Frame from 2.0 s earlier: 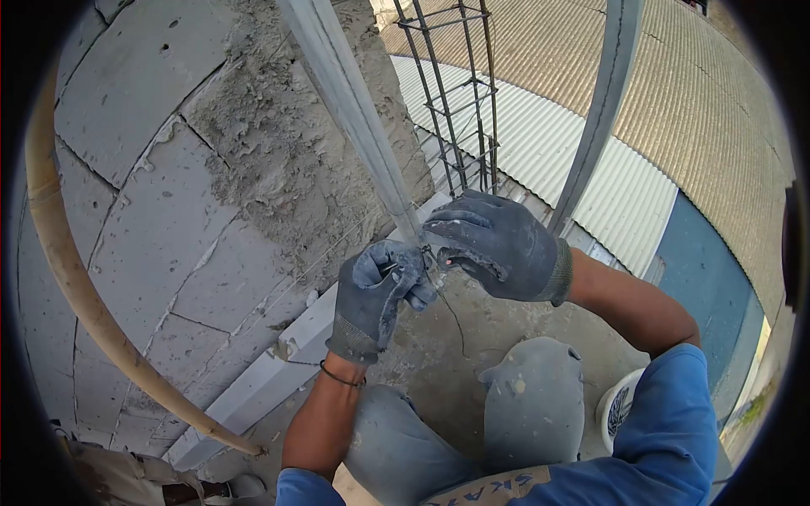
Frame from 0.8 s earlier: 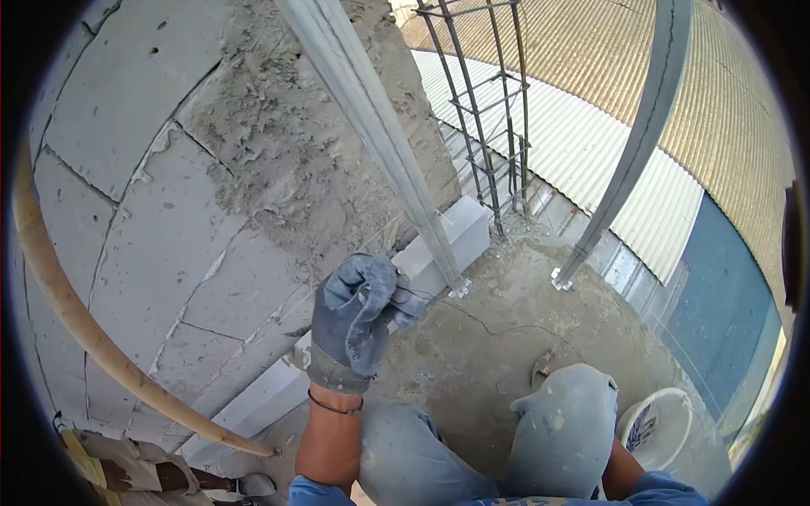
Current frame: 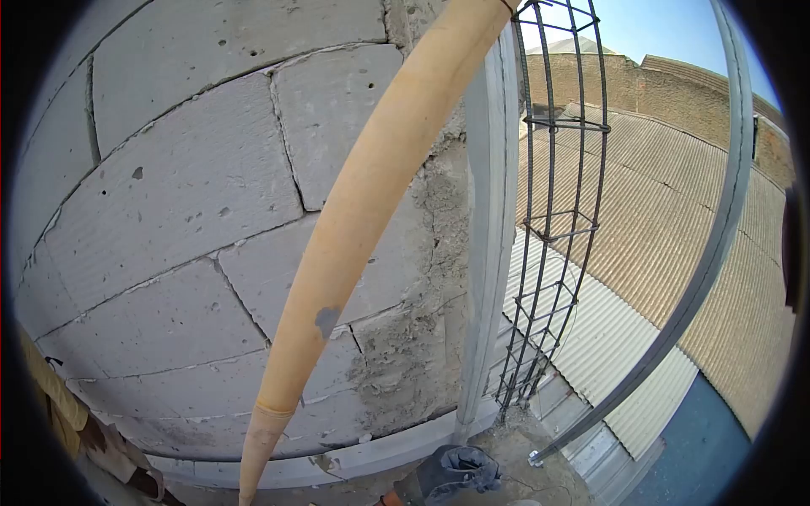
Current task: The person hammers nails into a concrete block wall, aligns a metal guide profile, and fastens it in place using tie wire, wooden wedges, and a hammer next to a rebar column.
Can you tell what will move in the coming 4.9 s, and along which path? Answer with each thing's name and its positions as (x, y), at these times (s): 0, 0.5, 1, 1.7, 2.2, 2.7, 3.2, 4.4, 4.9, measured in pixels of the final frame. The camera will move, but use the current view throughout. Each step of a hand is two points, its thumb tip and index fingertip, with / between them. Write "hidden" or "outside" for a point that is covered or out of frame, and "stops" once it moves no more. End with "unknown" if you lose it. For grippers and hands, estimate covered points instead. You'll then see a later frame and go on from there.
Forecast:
claw hammer: hidden outside outside (681, 469) hidden (715, 54) (689, 0) outside outside
thin tie wire: (516, 482) hidden outside outside outside (393, 26) (378, 26) (333, 22) (366, 55)
steel nail: hidden hidden outside outside (335, 15) (365, 34) (353, 37) (351, 30) (367, 49)

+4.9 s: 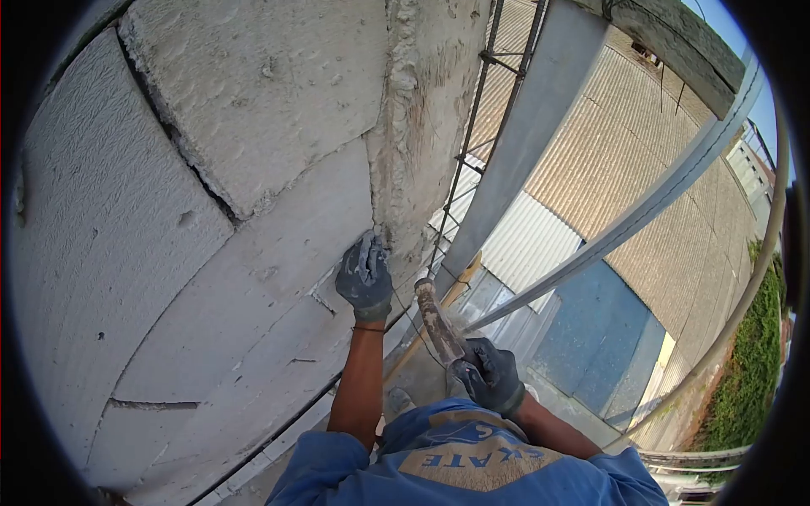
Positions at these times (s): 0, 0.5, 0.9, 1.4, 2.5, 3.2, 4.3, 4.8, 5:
claw hammer: (442, 329) (423, 333) (435, 358) (443, 339) (395, 276) (474, 317) (403, 292) (390, 271) (439, 311)
steel nail: (371, 253) (375, 247) (365, 251) (371, 248) hidden (381, 235) (365, 247) stops
left hand: (374, 247)/(373, 236) (381, 239)/(375, 234) (370, 242)/(367, 233) (375, 237)/(373, 232) (375, 239)/(371, 231) (374, 239)/(367, 230) (358, 283)/(360, 257) stops
right hand: (459, 364)/(461, 348) (441, 366)/(443, 347) (461, 390)/(462, 368) (461, 372)/(463, 355) (388, 319)/(394, 315) (454, 354)/(454, 342) (379, 329)/(385, 319) (374, 305)/(388, 294) (381, 320)/(389, 306)

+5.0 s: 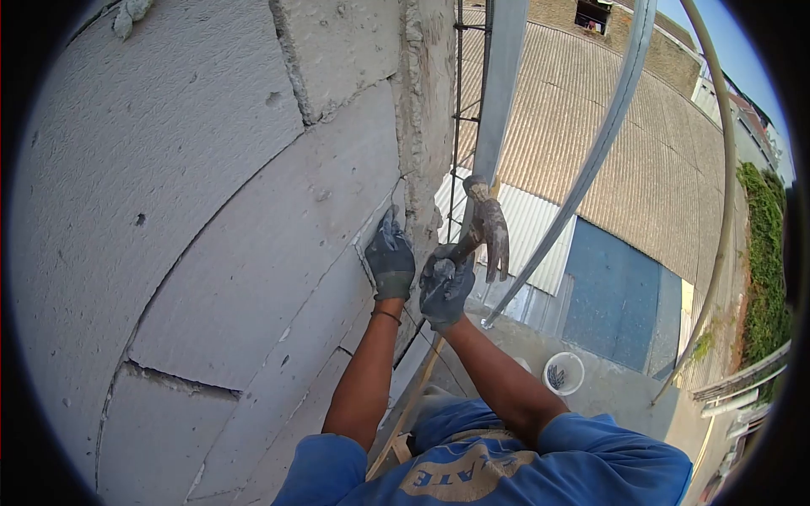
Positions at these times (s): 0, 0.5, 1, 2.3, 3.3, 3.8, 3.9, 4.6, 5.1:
claw hammer: (478, 230) (421, 208) (459, 214) (536, 269) hidden hidden hidden (597, 132) (553, 85)
thin tie wire: hidden hidden hidden (461, 296) (690, 23) (691, 39) (708, 103) (424, 154) (472, 244)
left hand: (393, 228)/(391, 208) (390, 234)/(389, 214) (393, 235)/(393, 219) (426, 233)/(434, 221) (476, 96)/(435, 71) (646, 166)/(643, 131) (622, 235)/(620, 203) (416, 206)/(422, 203) (442, 128)/(434, 130)
right hand: (428, 252)/(431, 242) (425, 242)/(424, 247) (436, 249)/(441, 238) (505, 290)/(505, 279) unknown

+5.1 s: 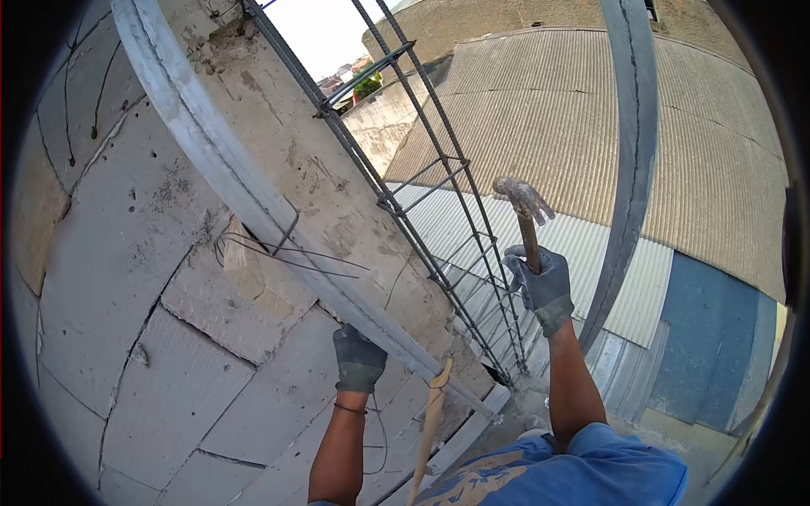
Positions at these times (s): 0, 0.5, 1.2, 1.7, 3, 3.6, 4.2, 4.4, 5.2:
claw hammer: (528, 230) (487, 159) (489, 198) (490, 227) (645, 232) (548, 337) (474, 351) (502, 396) (633, 405)
thin tie wire: (382, 436) (396, 400) hidden hidden (531, 189) hidden hidden hidden (559, 333)
left hand: (384, 324)/(378, 325) (400, 279)/(398, 272) (422, 281)/(418, 260) (422, 283)/(418, 262) (407, 281)/(416, 254) (415, 288)/(424, 265) (418, 296)/(428, 275) (420, 310)/(424, 286) (432, 309)/(433, 278)
right hand: (507, 259)/(507, 256) (469, 177)/(458, 167) (413, 197)/(402, 191) (436, 198)/(430, 197) (603, 197)/(599, 195) (528, 325)/(527, 326) (456, 346)/(448, 339) (484, 393)/(476, 393) (607, 393)/(601, 398)

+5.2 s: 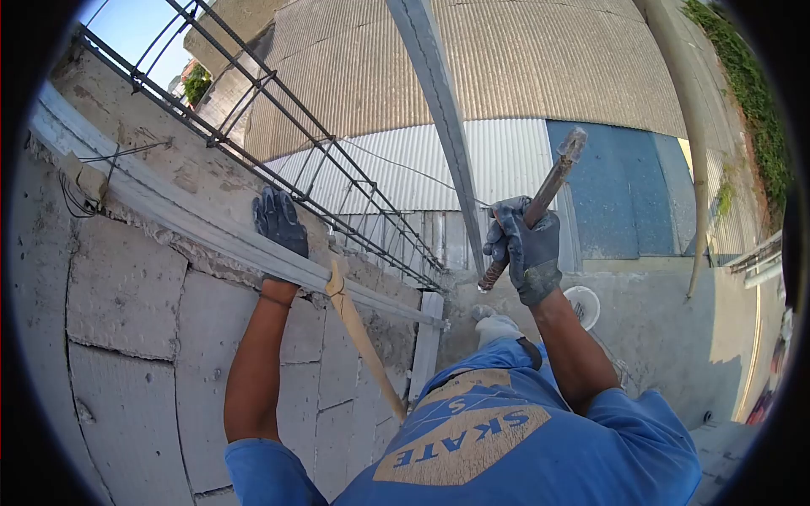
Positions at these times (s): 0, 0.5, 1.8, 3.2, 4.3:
claw hammer: (538, 206) (582, 254) (625, 405) hidden hidden
left hand: (297, 225)/(282, 193) (298, 225)/(285, 193) (596, 373)/(599, 370) (550, 374)/(548, 378) (534, 348)/(537, 354)
right hand: (500, 206)/(498, 215) (557, 262)/(556, 265) (619, 407)/(616, 413) (598, 317)/(595, 315) (572, 296)/(573, 294)

